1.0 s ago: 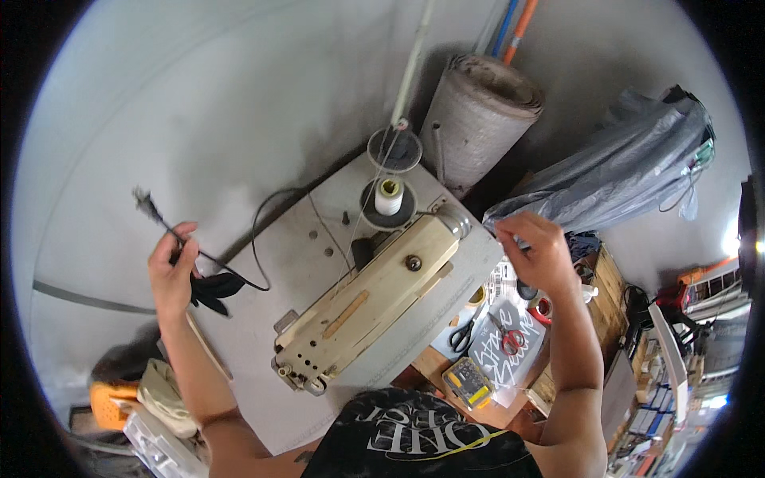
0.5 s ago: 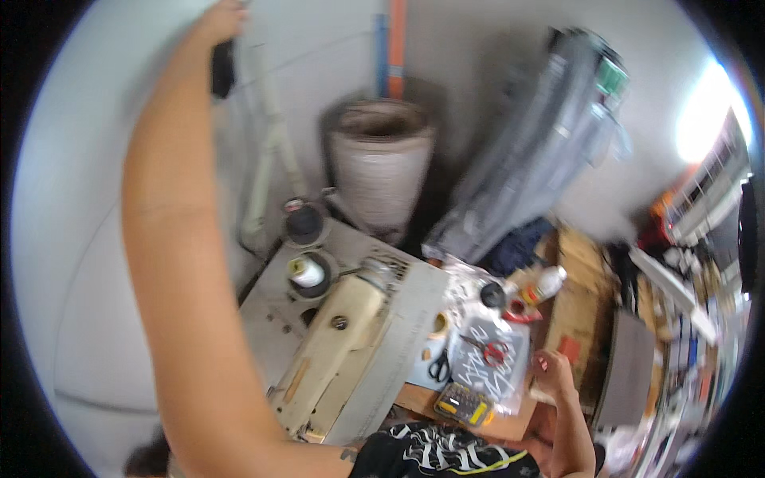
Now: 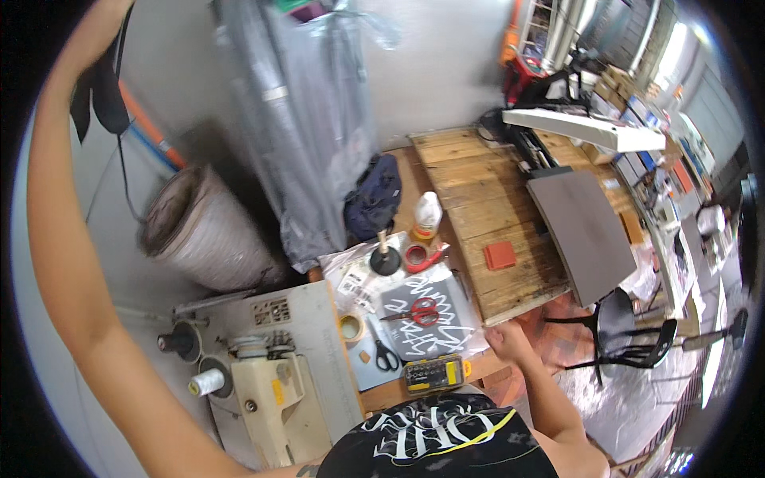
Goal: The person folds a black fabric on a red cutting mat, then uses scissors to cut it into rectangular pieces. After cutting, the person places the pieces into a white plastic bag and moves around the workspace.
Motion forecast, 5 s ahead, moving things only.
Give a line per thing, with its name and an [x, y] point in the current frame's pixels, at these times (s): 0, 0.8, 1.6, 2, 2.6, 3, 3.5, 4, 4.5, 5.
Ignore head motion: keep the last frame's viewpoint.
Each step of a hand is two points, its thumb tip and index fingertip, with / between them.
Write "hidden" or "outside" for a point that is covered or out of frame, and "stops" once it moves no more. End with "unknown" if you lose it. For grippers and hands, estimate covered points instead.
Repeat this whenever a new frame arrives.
black power cord with plug: [122, 161] [387, 158] [404, 150] [450, 193] [439, 195] [442, 192] [440, 200] [423, 180] stops
black fabric strip: [100, 98] hidden [343, 277] [331, 303] [373, 234] [373, 234] [373, 234] hidden hidden hidden
left hand: outside [361, 187]/[358, 183] [329, 235]/[323, 225] [306, 285]/[306, 285] [431, 332]/[429, 332] [434, 333]/[433, 331] [445, 335]/[439, 335] [449, 333]/[444, 342] [435, 438]/[433, 441] outside
right hand: [487, 336]/[490, 334] [549, 112]/[519, 117] [531, 42]/[514, 37] [523, 49]/[531, 50] [514, 66]/[518, 68] [517, 60]/[521, 61] [518, 54]/[522, 54] [507, 79]/[503, 74] [310, 292]/[311, 275] [280, 287]/[291, 276]

